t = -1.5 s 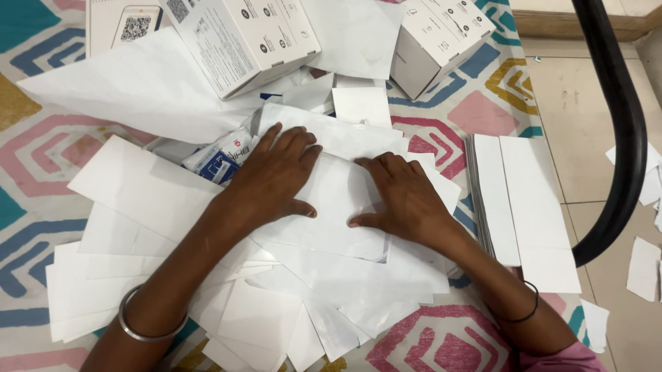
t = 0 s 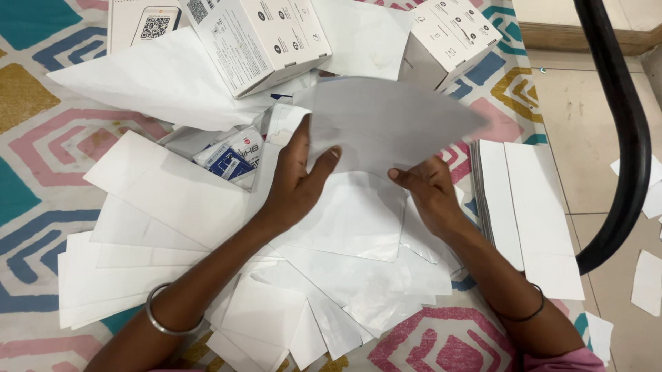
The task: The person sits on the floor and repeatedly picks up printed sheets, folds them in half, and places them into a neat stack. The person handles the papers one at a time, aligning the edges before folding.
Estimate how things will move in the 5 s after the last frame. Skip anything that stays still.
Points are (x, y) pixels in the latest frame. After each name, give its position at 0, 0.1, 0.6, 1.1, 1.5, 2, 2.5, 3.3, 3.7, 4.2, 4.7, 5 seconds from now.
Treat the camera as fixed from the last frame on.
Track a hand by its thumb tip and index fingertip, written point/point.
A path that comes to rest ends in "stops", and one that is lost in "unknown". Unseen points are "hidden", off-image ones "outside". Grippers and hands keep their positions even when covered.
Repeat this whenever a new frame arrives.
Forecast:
thin bunch of white sheets: (388, 126) (383, 116) (399, 114) (482, 124) (545, 188) (555, 195) (560, 195) (509, 206) stops
long white paper strip: (543, 220) (543, 220) (543, 220) (543, 220) (543, 220) (543, 220) (543, 220) (605, 204) (594, 185) (543, 224) stops
"We're Hiring" flyer with white back: hidden hidden hidden hidden hidden (457, 144) (460, 151) (412, 150) (427, 169) (457, 152) (428, 151) (359, 168)
left hand: (336, 148)/(334, 114) (329, 145)/(325, 108) (338, 153)/(344, 130) (428, 166)/(436, 147) (477, 190)/(465, 166) (475, 195)/(473, 176) (472, 215)/(491, 195) (478, 227)/(479, 201) (476, 228)/(477, 201) (476, 233)/(481, 202) (456, 267)/(471, 246) (390, 265)/(401, 245)
right hand: (395, 176)/(391, 166) (389, 171)/(389, 172) (395, 157)/(389, 171) (509, 140)/(512, 121) (572, 196)/(576, 177) (562, 202)/(568, 181) (557, 203)/(565, 181) (546, 276)/(623, 218) (534, 270)/(598, 230) (461, 177)/(462, 164) (422, 193)/(418, 173) (377, 198)/(374, 187)

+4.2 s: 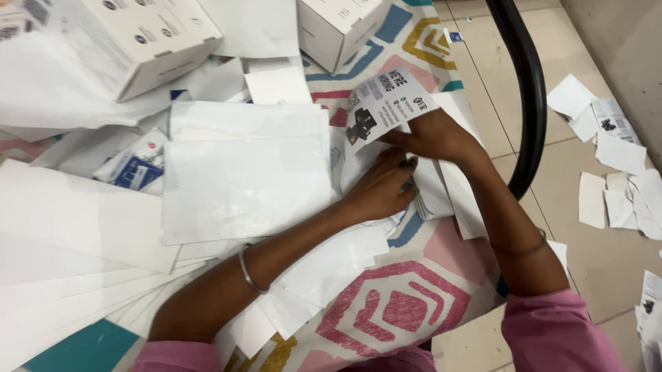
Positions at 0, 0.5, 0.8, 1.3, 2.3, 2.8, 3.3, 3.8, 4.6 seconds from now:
"We're Hiring" flyer with white back: (381, 116) (345, 121) (274, 154) (258, 187) (272, 197) hidden hidden hidden hidden
thick bunch of white sheets: (246, 174) (246, 174) (246, 174) (246, 174) (274, 186) (276, 109) (294, 138) (290, 129) (280, 126)
left hand: (415, 193)/(416, 161) (389, 232)/(401, 209) (319, 246)/(326, 223) (248, 260)/(256, 236) (226, 275)/(239, 243) (222, 203)/(205, 154) (177, 173)/(150, 119) (192, 178)/(186, 141) (194, 175)/(200, 157)
right hand: (388, 141)/(389, 127) (353, 165)/(346, 145) (306, 180)/(302, 170) (287, 194)/(255, 137) (274, 182)/(287, 155) (304, 113)/(305, 94) (284, 167)/(285, 148) (282, 160)/(286, 153) (293, 136)/(292, 123)

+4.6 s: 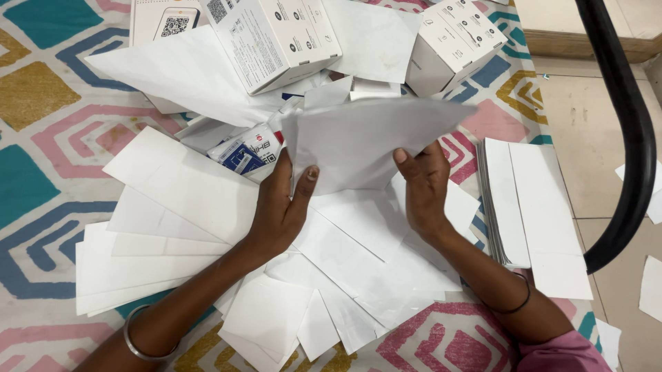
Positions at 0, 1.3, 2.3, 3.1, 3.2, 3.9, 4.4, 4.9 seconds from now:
thick bunch of white sheets: (367, 143) (368, 127) (401, 137) (524, 200) (522, 201) (517, 210) (509, 215) (508, 219)
"We're Hiring" flyer with white back: hidden hidden hidden (470, 140) (467, 144) (491, 151) (495, 156) (491, 160)
left hand: (314, 170)/(314, 155) (328, 178)/(305, 137) (338, 187)/(329, 157) (466, 190)/(462, 166) (461, 189)/(461, 172) (479, 200)/(471, 193) (483, 212)/(479, 206) (480, 217)/(472, 208)
right hand: (400, 154)/(398, 143) (397, 171)/(392, 168) (413, 191)/(413, 176) (571, 205)/(594, 161) (563, 205)/(586, 162) (548, 206)/(579, 165) (537, 212)/(558, 177) (539, 209)/(552, 182)

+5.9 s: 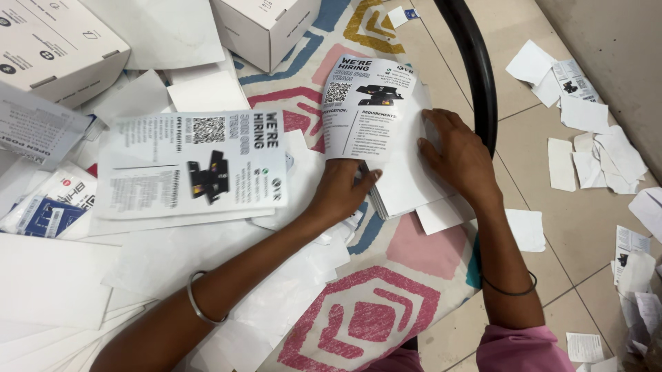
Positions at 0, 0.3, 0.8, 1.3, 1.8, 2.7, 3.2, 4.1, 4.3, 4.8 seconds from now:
long white paper strip: (443, 215) (434, 219) (498, 162) (451, 198) (423, 174) (384, 181) stops
thick bunch of white sheets: (405, 163) (392, 181) stops
"We're Hiring" flyer with white back: (365, 109) (367, 110) (365, 105) (363, 108) (352, 103) (325, 116) (167, 91) (174, 220) (212, 226) (224, 223)
loose bunch of flyers and white sheets: (194, 167) (194, 167) (194, 167) (194, 167) (194, 167) (194, 167) (194, 167) (239, 172) (274, 177) (279, 184)
left hand: (376, 174)/(367, 168) (376, 179)/(366, 155) (377, 180)/(368, 156) (375, 180)/(370, 159) (378, 163)/(370, 169) (283, 147)/(325, 148) (255, 252)/(293, 254) (160, 245)/(167, 223) (155, 245)/(158, 217) (157, 229)/(163, 230)
right hand: (423, 144)/(430, 111) (428, 202)/(466, 148) (539, 203)/(553, 175) (507, 235)/(506, 218) (459, 216)/(467, 198) (383, 146)/(363, 132) (247, 168)/(206, 142) (195, 311)/(177, 267) (255, 149)/(262, 116) (261, 172)/(245, 134)

